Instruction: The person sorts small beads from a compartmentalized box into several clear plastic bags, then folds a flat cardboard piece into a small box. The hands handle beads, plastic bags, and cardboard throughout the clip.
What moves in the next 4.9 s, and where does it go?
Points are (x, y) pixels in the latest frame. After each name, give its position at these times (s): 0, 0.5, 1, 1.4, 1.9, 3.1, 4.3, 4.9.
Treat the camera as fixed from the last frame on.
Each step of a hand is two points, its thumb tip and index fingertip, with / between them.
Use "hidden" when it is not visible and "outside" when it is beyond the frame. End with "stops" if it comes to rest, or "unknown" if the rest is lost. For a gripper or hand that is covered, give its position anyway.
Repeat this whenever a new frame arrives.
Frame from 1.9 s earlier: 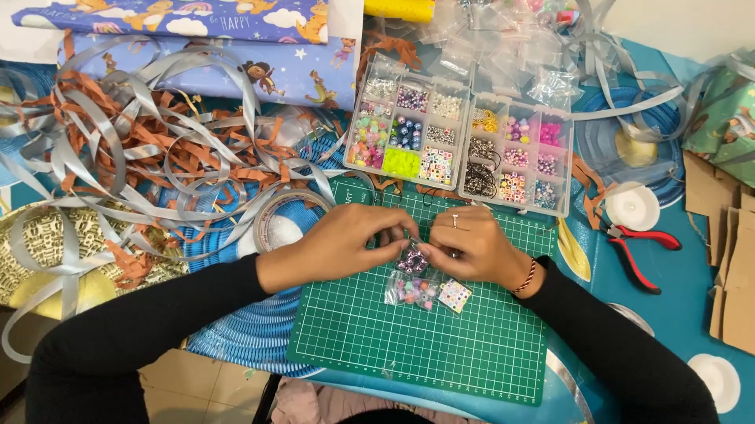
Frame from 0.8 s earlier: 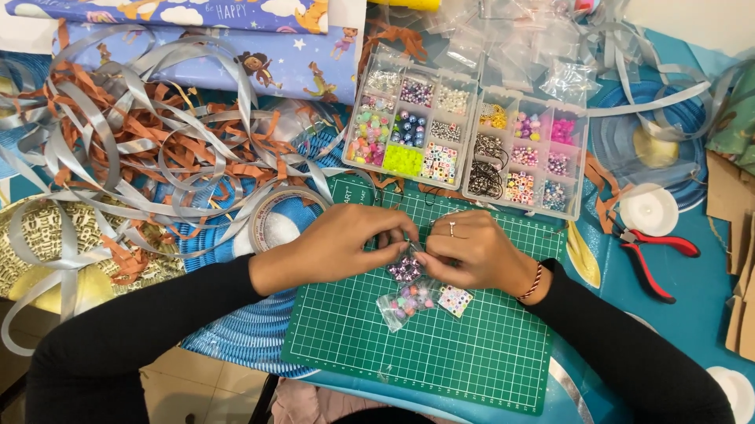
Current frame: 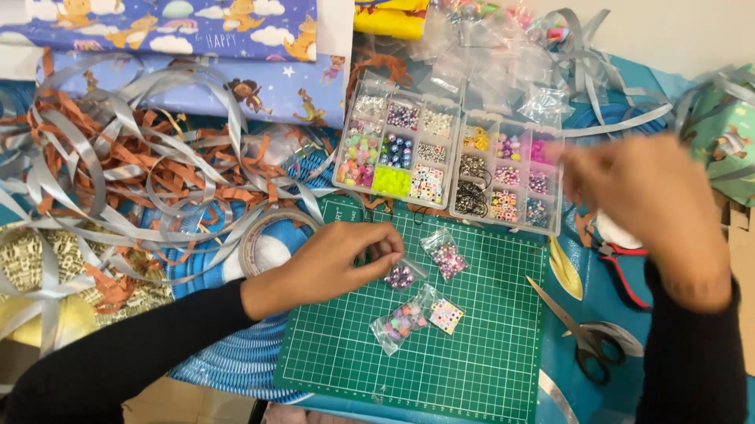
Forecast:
small clear zip bag: hidden (565, 96) (448, 236) (421, 255) (425, 264) (417, 284) (418, 283) (415, 276)
left hand: (395, 261)/(401, 258) (395, 259)/(407, 241) (404, 283)/(406, 222) (405, 289)/(423, 235) (405, 296)/(425, 223) (402, 300)/(430, 253) (402, 307)/(430, 263) (402, 285)/(422, 257)
right hand: (552, 146)/(578, 210) (577, 94)/(606, 110) (462, 249)/(465, 253) (433, 273)/(422, 278) (423, 294)/(410, 305) (426, 308)/(411, 310) (419, 309)/(409, 313) (456, 318)/(433, 332)

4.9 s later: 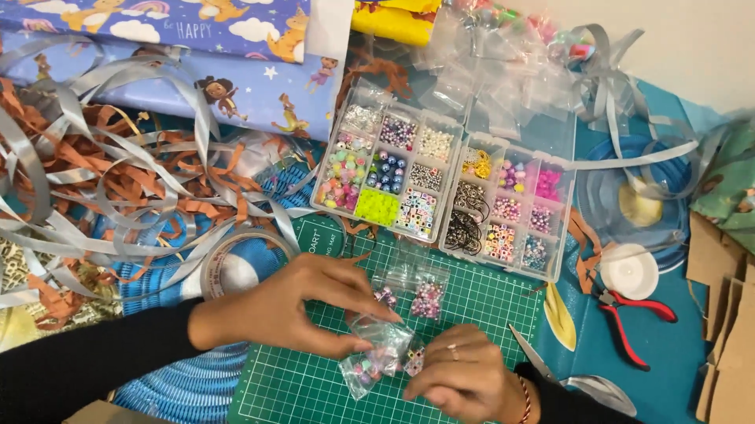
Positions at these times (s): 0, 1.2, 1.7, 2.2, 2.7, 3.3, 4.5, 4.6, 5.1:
small clear zip bag: (385, 338) (360, 334) (350, 348) (352, 328) (353, 317) (352, 292) (361, 340) (361, 337) (365, 334)
left hand: (369, 347)/(394, 317) (354, 357)/(378, 335) (349, 383)/(377, 341) (354, 366)/(378, 323) (359, 356)/(379, 314) (361, 330)/(373, 272) (356, 370)/(384, 325) (355, 366)/(383, 319) (357, 363)/(384, 316)
right hand: (427, 389)/(403, 393) (395, 360)/(375, 336) (360, 210)/(354, 202) (337, 179)/(339, 166) (349, 196)/(343, 183) (369, 240)/(361, 228) (335, 202)/(335, 188) (335, 202)/(337, 189) (340, 196)/(337, 186)

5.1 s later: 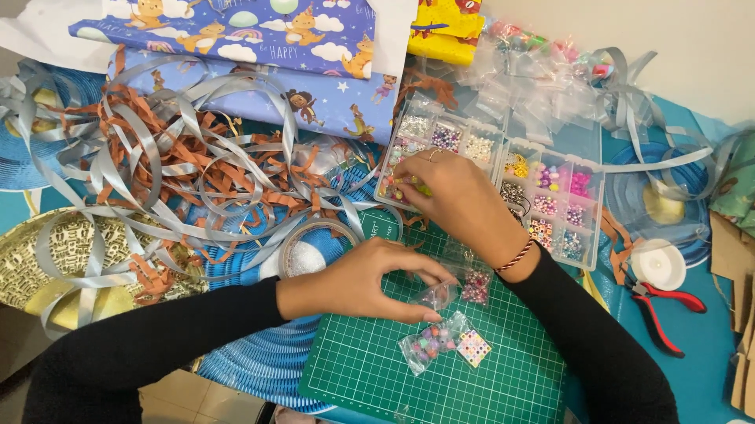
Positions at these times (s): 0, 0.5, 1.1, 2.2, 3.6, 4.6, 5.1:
small clear zip bag: (438, 297) (437, 295) (439, 275) (438, 286) (437, 299) (439, 300) (444, 295)
left hand: (434, 321)/(453, 282) (433, 316)/(452, 280) (435, 298)/(452, 261) (437, 308)/(453, 265) (434, 321)/(452, 290) (435, 322)/(452, 288) (440, 316)/(457, 279)
right hand: (401, 187)/(398, 180) (401, 187)/(398, 178) (465, 249)/(456, 231) (455, 292)/(441, 269) (413, 200)/(410, 195) (388, 194)/(387, 181) (393, 192)/(390, 186)

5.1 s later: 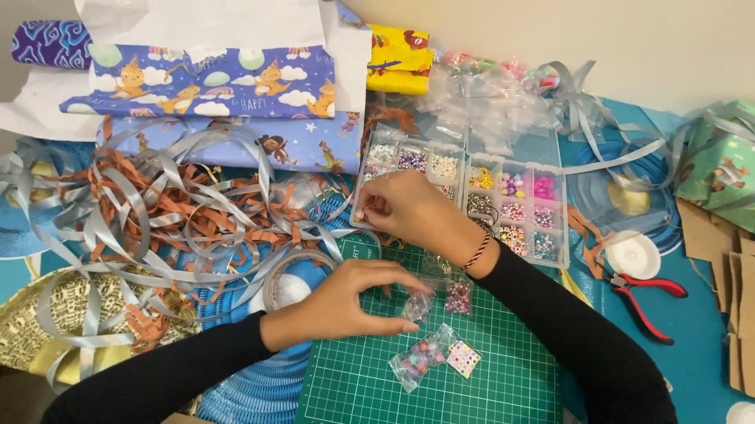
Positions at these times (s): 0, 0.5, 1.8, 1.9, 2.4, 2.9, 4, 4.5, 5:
right hand: (366, 217)/(363, 212) (364, 217)/(363, 208) (365, 215)/(362, 204) (366, 215)/(364, 205) (376, 209)/(373, 201) (396, 201)/(389, 200) (556, 228)/(548, 222) (514, 186)/(510, 177) (499, 199)/(498, 187)

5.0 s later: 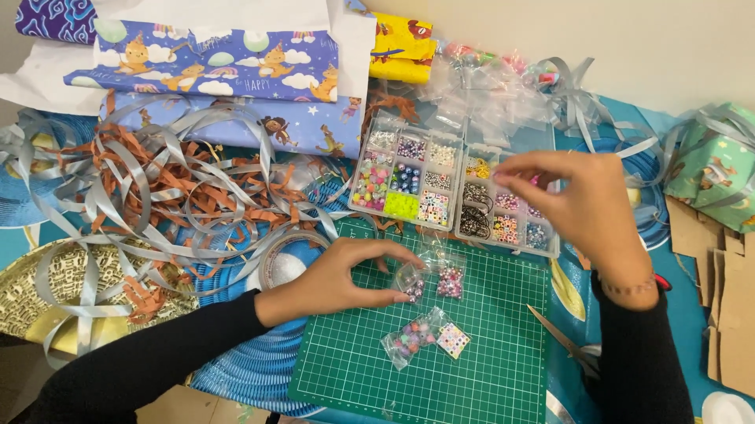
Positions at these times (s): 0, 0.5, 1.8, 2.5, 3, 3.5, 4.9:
left hand: (406, 297)/(422, 264) (405, 298)/(421, 264) (402, 308)/(416, 279) (401, 308)/(414, 276) (403, 300)/(413, 266) stops
right hand: (495, 185)/(494, 174) (436, 300)/(403, 278) (389, 184)/(382, 179) (381, 184)/(377, 174) (424, 271)/(409, 262) (437, 251)/(425, 243) (424, 261)/(405, 261)

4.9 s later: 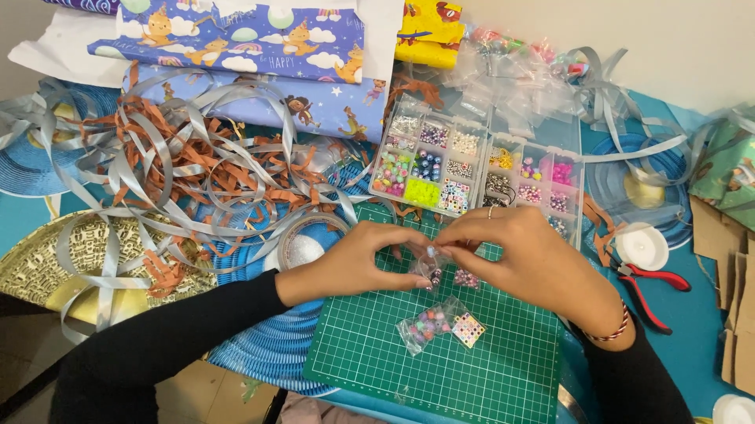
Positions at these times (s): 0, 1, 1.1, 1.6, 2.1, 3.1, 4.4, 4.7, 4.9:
small clear zip bag: (426, 261) (426, 263) (427, 261) (422, 247) (421, 252) (419, 239) (421, 261) stops
small yellow-green bead: hidden hidden (407, 289) (407, 289) (407, 289) hidden (416, 257) hidden hidden
left hand: (427, 288)/(434, 253) (426, 284)/(438, 254) (426, 282)/(440, 244) (425, 267)/(431, 232) (424, 271)/(434, 235) (425, 256)/(427, 220) (421, 271)/(436, 263) (416, 258)/(432, 258) (416, 252)/(430, 255)
right hand: (450, 248)/(431, 247) (446, 264)/(420, 249) (452, 252)/(434, 240) (456, 271)/(459, 269) (438, 264)/(433, 241) (431, 298)/(426, 291) (441, 255)/(427, 252) (432, 252)/(431, 234) (429, 255)/(428, 244)

